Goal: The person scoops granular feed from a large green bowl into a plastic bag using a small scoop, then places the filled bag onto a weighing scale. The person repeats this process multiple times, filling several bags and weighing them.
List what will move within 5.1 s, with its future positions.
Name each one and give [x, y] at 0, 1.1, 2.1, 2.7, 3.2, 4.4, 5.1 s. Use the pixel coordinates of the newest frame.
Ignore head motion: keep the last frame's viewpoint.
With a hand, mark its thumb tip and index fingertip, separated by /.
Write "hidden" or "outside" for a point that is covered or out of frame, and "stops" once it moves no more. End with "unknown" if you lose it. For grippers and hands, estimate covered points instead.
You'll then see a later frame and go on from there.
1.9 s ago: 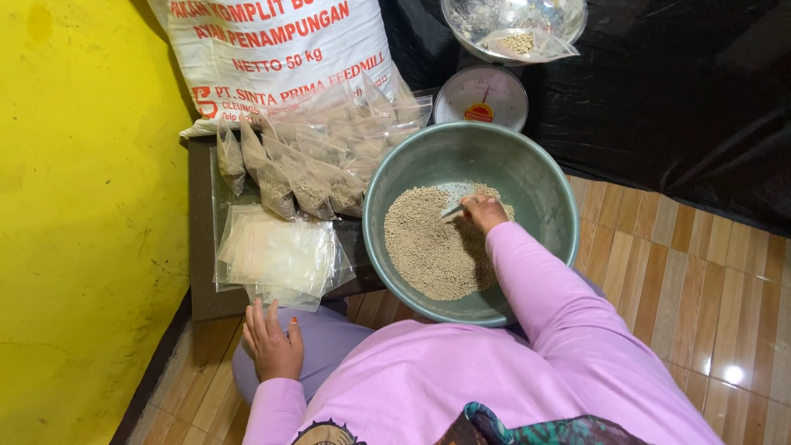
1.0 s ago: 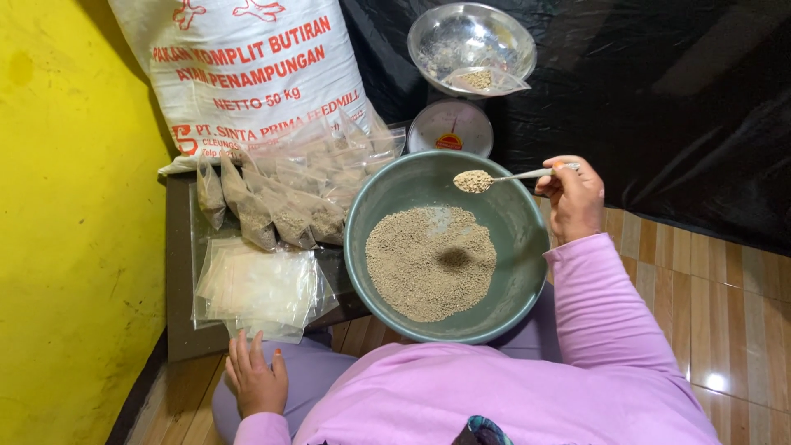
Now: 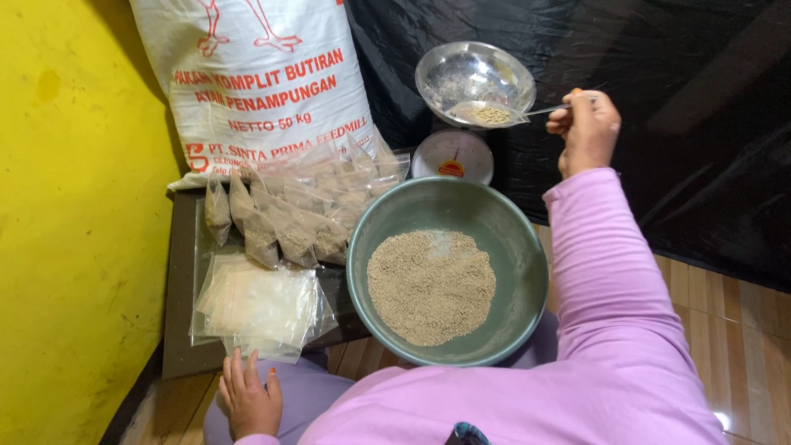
metal spoon: [534, 112] [432, 256] [510, 214] [546, 144] [537, 116] [449, 254] [529, 188]
right hand: [574, 96]/[570, 98] [443, 242]/[440, 254] [546, 206]/[539, 202] [593, 136]/[586, 131] [583, 93]/[573, 108] [472, 235]/[468, 237] [572, 177]/[565, 174]

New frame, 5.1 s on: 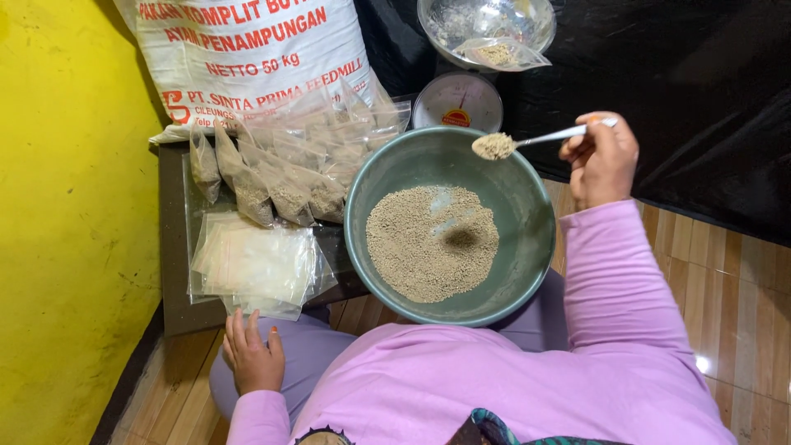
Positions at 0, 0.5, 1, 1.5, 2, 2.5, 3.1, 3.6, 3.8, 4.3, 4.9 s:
metal spoon: [541, 137] [573, 59] [556, 84] [463, 203] [442, 204] [530, 148] [579, 66] [563, 58] [556, 132] [476, 207] [457, 202]
right hand: [591, 125]/[583, 121] [629, 43]/[622, 39] [620, 70]/[610, 79] [477, 190]/[472, 190] [465, 188]/[458, 189] [576, 128]/[567, 129] [635, 51]/[627, 45] [625, 36]/[605, 54] [616, 112]/[597, 123] [481, 188]/[480, 191] [486, 186]/[478, 187]

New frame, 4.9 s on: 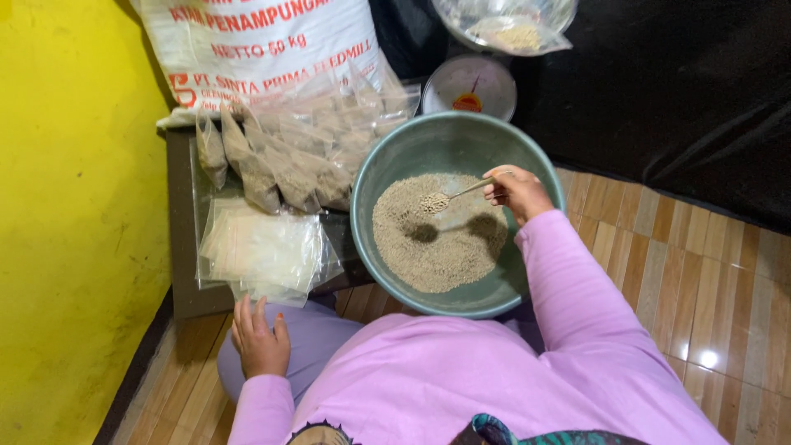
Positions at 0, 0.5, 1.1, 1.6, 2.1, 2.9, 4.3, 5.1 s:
metal spoon: [463, 192] [548, 131] [584, 40] [580, 84] [486, 224] [498, 249] stops
open clear plastic bag of feed: [518, 37] [518, 37] [518, 37] [518, 37] [518, 37] [518, 37] [522, 18] [506, 17]
left hand: [277, 319]/[264, 299] [279, 319]/[266, 298] [276, 319]/[265, 299] [277, 319]/[265, 300] [279, 320]/[267, 300] [495, 141]/[511, 127] outside [470, 108]/[486, 78]
right hand: [494, 175]/[485, 176] [600, 118]/[591, 115] [648, 17]/[637, 15] [644, 68]/[634, 72] [490, 230]/[486, 222] [507, 259]/[507, 256] stops

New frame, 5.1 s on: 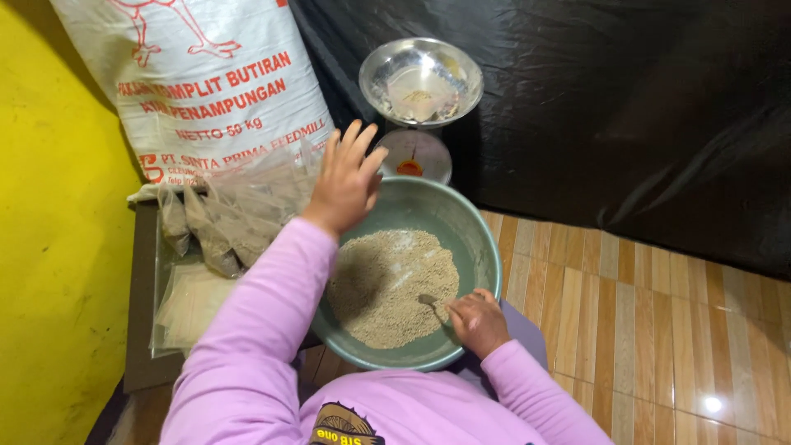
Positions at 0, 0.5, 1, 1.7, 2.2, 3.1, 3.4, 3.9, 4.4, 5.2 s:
metal spoon: [441, 304] [408, 258] [407, 246] [393, 232] [455, 174] [447, 154] [440, 231] [414, 254] [402, 280] [398, 253]
left hand: [379, 176]/[384, 152] [223, 338]/[228, 337] [148, 427]/[116, 418] [194, 392]/[170, 379] stops
right hand: [449, 311]/[448, 309] [425, 252]/[420, 250] [423, 227]/[418, 228] [416, 218]/[411, 223] [493, 163]/[487, 159] [482, 146]/[482, 145] [446, 227]/[444, 224] [422, 237]/[418, 240] [416, 252]/[410, 262] [423, 238]/[416, 240]

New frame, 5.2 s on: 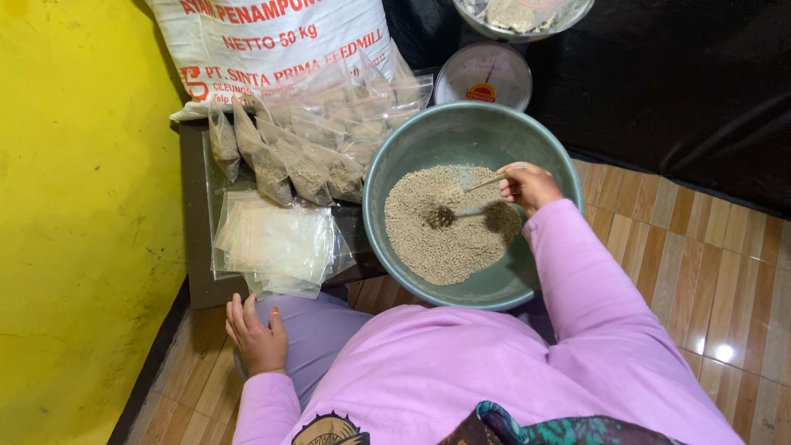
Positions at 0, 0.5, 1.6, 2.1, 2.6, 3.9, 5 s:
metal spoon: [476, 187] [550, 132] [599, 27] [509, 171] [466, 196] outside [495, 192]
right hand: [505, 171]/[498, 173] [597, 118]/[588, 113] outside/[658, 7] [520, 158]/[516, 157] [488, 174]/[483, 181] outside [511, 175]/[501, 178]

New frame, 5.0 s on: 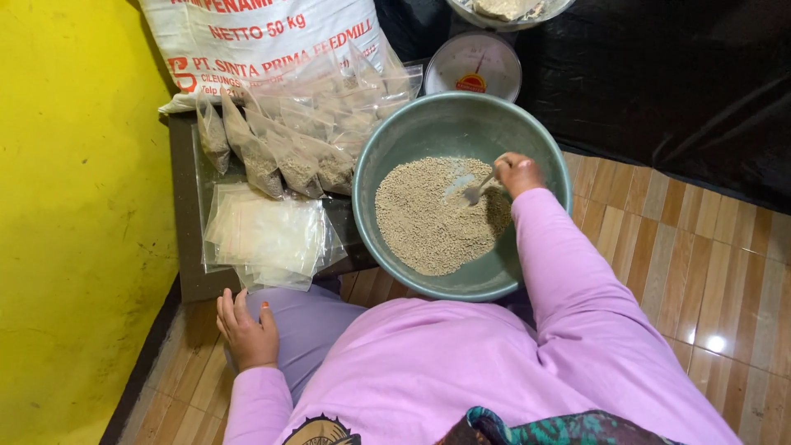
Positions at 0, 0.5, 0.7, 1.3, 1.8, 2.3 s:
metal spoon: [484, 183] [470, 183] [500, 155] [554, 111] [608, 9] outside
right hand: [499, 165]/[490, 169] [494, 164]/[487, 165] [534, 137]/[529, 138] [607, 97]/[601, 93] outside outside

